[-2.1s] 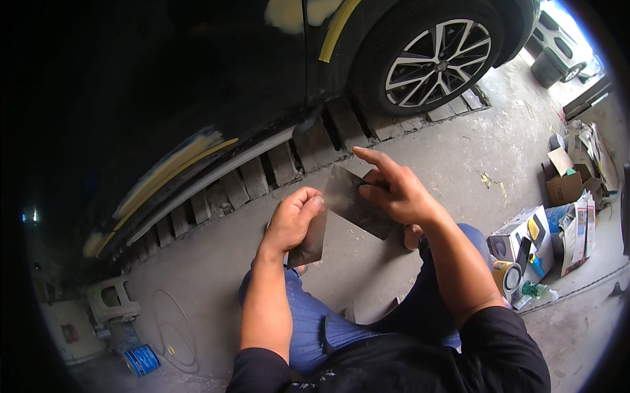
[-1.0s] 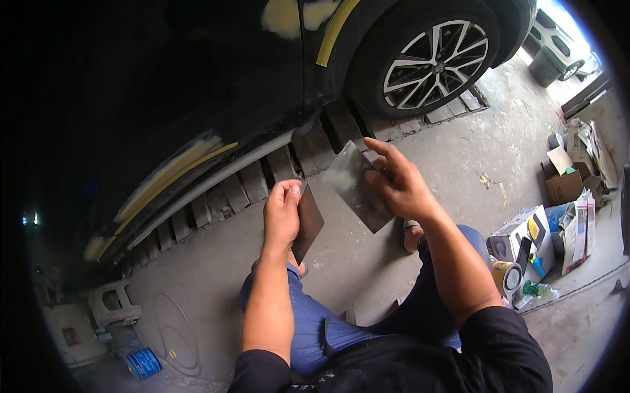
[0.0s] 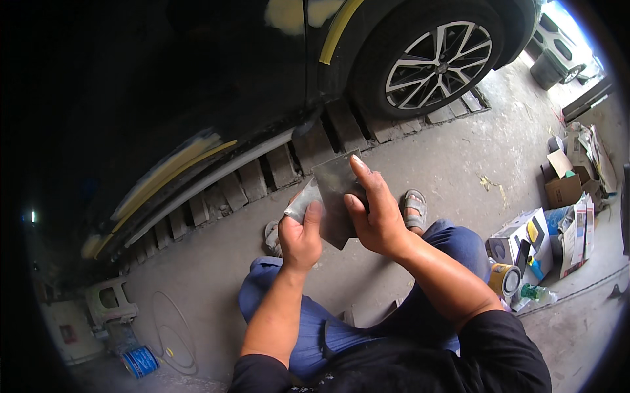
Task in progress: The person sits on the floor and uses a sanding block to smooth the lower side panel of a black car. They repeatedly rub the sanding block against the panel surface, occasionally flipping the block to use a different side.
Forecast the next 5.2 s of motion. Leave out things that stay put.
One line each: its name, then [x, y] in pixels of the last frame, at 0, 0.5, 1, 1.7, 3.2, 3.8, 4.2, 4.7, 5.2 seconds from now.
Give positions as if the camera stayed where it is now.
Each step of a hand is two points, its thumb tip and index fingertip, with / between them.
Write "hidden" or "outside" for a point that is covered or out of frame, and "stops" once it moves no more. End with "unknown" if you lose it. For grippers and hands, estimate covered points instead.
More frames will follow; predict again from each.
smaller steel putty scraper: [317, 212] [326, 218] [322, 213] [311, 209] [334, 236] [337, 245] [337, 258] [334, 252] [335, 247]
larger stained steel putty scraper: [344, 194] [345, 195] [346, 192] [344, 196] [340, 199] [341, 204] [331, 203] [339, 204] [345, 205]
left hand: [313, 203]/[316, 189] [325, 211]/[321, 192] [319, 206]/[316, 189] [317, 210]/[314, 192] [332, 218]/[332, 210] [335, 220]/[332, 214] [338, 233]/[340, 230] [333, 225]/[337, 224] [331, 221]/[332, 222]
right hand: [350, 200]/[355, 161] [348, 205]/[345, 173] [354, 200]/[347, 168] [350, 201]/[342, 176] [345, 210]/[329, 189] [349, 214]/[331, 192] [348, 216]/[321, 192] [347, 217]/[329, 191] [350, 211]/[340, 186]

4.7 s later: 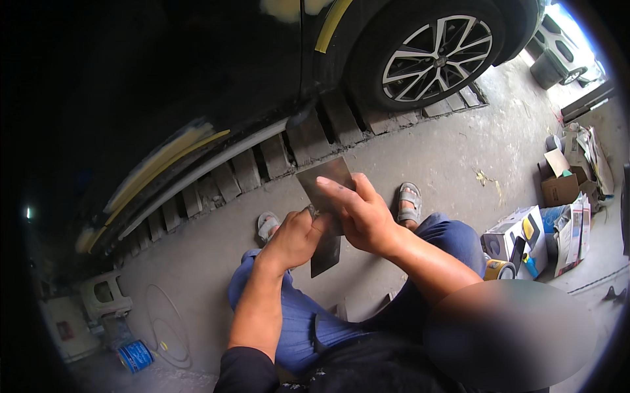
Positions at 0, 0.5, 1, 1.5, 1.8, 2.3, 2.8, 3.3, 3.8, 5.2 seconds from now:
smaller steel putty scraper: [326, 244] [327, 239] [324, 244] [325, 250] [327, 235] [325, 240] [324, 249] [322, 248] [324, 245] [311, 214]
larger stained steel putty scraper: [331, 195] [337, 196] [334, 193] [328, 194] [339, 201] [338, 197] [331, 193] [338, 196] [337, 197] [345, 203]
left hand: [325, 217]/[329, 216] [323, 212]/[324, 213] [322, 217]/[319, 221] [329, 221]/[324, 230] [324, 209]/[320, 218] [323, 214]/[321, 220] [324, 223]/[325, 224] [323, 218]/[322, 225] [321, 214]/[317, 227] [261, 178]/[273, 181]
right hand: [339, 208]/[320, 181] [342, 202]/[332, 175] [341, 201]/[327, 173] [337, 204]/[322, 181] [343, 205]/[334, 177] [344, 202]/[333, 174] [343, 205]/[321, 182] [347, 207]/[327, 182] [342, 206]/[330, 179] [334, 216]/[332, 163]

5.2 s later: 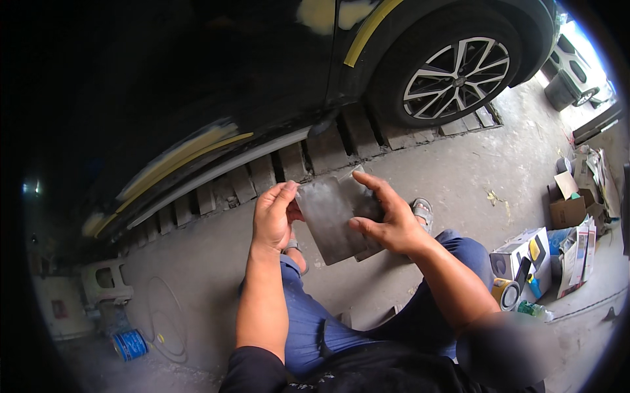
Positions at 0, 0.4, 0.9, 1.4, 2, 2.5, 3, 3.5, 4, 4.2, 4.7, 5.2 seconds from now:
smaller steel putty scraper: [332, 220] [342, 202] [347, 197] [338, 206] [309, 230] [334, 250] [300, 225] [324, 211] [336, 216] [337, 221] [343, 228] [316, 215]
larger stained steel putty scraper: [366, 212] [378, 198] [382, 194] [373, 201] [385, 183] [368, 196] [365, 206] [384, 195] [376, 189] [393, 185] [363, 187] [368, 192]
left hand: [286, 182]/[297, 185] [287, 195]/[281, 168] [306, 198]/[286, 161] [311, 184]/[311, 179] [299, 184]/[308, 199] [358, 217]/[351, 221] [292, 175]/[303, 181] [312, 193]/[310, 185] [328, 199]/[326, 191] [327, 200]/[327, 192] [340, 207]/[338, 203] [301, 187]/[301, 187]
right hand: [354, 223]/[357, 172] [369, 207]/[376, 160] [373, 202]/[379, 157] [365, 210]/[369, 163] [389, 177]/[399, 141] [376, 193]/[382, 151] [371, 205]/[372, 162] [383, 188]/[390, 151] [377, 183]/[386, 143] [393, 182]/[401, 135] [360, 201]/[357, 165] [368, 200]/[362, 170]

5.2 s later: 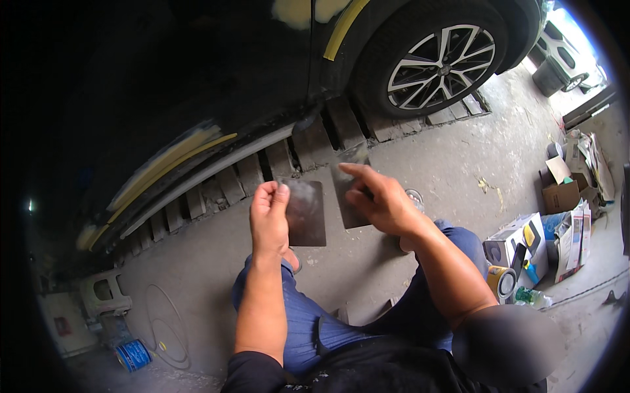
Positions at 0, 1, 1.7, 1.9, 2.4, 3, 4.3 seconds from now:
smaller steel putty scraper: [302, 213] [319, 209] [321, 215] [322, 214] [328, 222] [305, 206] [308, 207]
larger stained steel putty scraper: [353, 187] [346, 185] [344, 187] [346, 187] [353, 206] [345, 196] [343, 201]
left hand: [285, 186]/[286, 186] [303, 193]/[305, 178] [320, 204]/[315, 187] [320, 203]/[315, 186] [314, 203]/[316, 196] [306, 201]/[307, 180] [322, 208]/[320, 192]
right hand: [354, 195]/[346, 164] [349, 193]/[356, 147] [348, 193]/[353, 154] [349, 193]/[353, 155] [356, 199]/[343, 161] [351, 202]/[354, 161] [345, 203]/[335, 178]

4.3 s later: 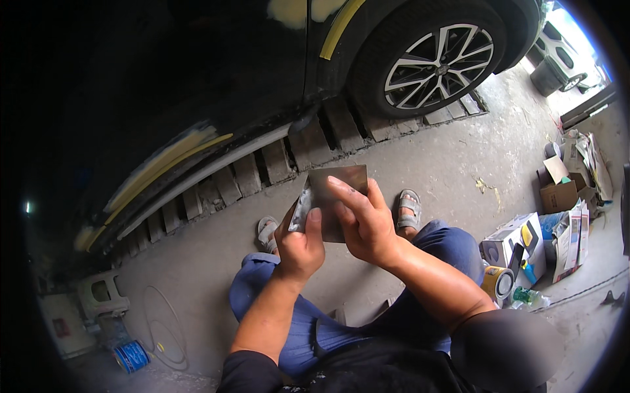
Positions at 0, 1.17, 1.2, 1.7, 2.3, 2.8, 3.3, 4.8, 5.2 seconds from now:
smaller steel putty scraper: [303, 209] [304, 212] [316, 221] [307, 212] [320, 221] [332, 241] [334, 248] [330, 250] [325, 256]
left hand: [317, 211]/[315, 194] [317, 212]/[321, 205] [320, 214]/[322, 207] [315, 210]/[320, 200] [315, 211]/[321, 203] [327, 220]/[329, 211] [331, 224]/[330, 215] [328, 225]/[329, 227] [328, 229]/[331, 231]
right hand: [341, 205]/[330, 181] [341, 219]/[323, 197] [341, 218]/[322, 197] [341, 216]/[327, 189] [344, 213]/[330, 186] [347, 211]/[328, 191] [346, 211]/[325, 191] [344, 219]/[325, 195] [344, 219]/[322, 198]

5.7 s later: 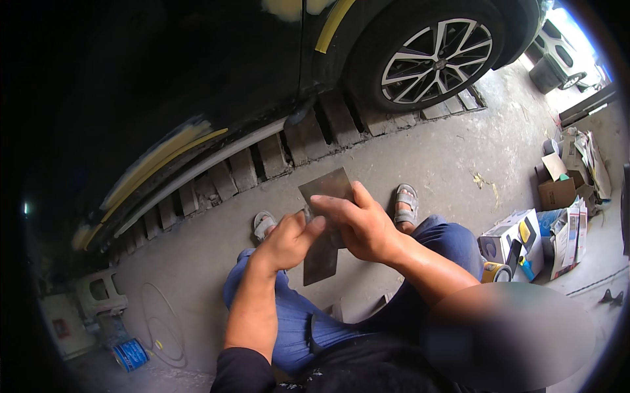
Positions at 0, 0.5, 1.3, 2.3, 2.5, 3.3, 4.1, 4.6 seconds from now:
smaller steel putty scraper: [320, 253] [320, 257] [308, 224] [305, 205] [313, 214] [299, 228] [277, 225] [297, 219]
larger stained steel putty scraper: [330, 205] [326, 206] [360, 179] [340, 193] [336, 192] [365, 168] [336, 214] [347, 194]
left hand: [321, 219]/[324, 221] [323, 227]/[328, 223] [302, 204]/[294, 192] [286, 188]/[294, 179] [297, 194]/[305, 194] [289, 185]/[296, 196] [270, 172]/[282, 182] [276, 182]/[311, 185]
right hand: [334, 220]/[315, 198] [333, 223]/[311, 201] [363, 176]/[359, 146] [347, 192]/[340, 164] [340, 190]/[335, 161] [368, 166]/[372, 127] [337, 214]/[328, 167] [350, 191]/[351, 146]

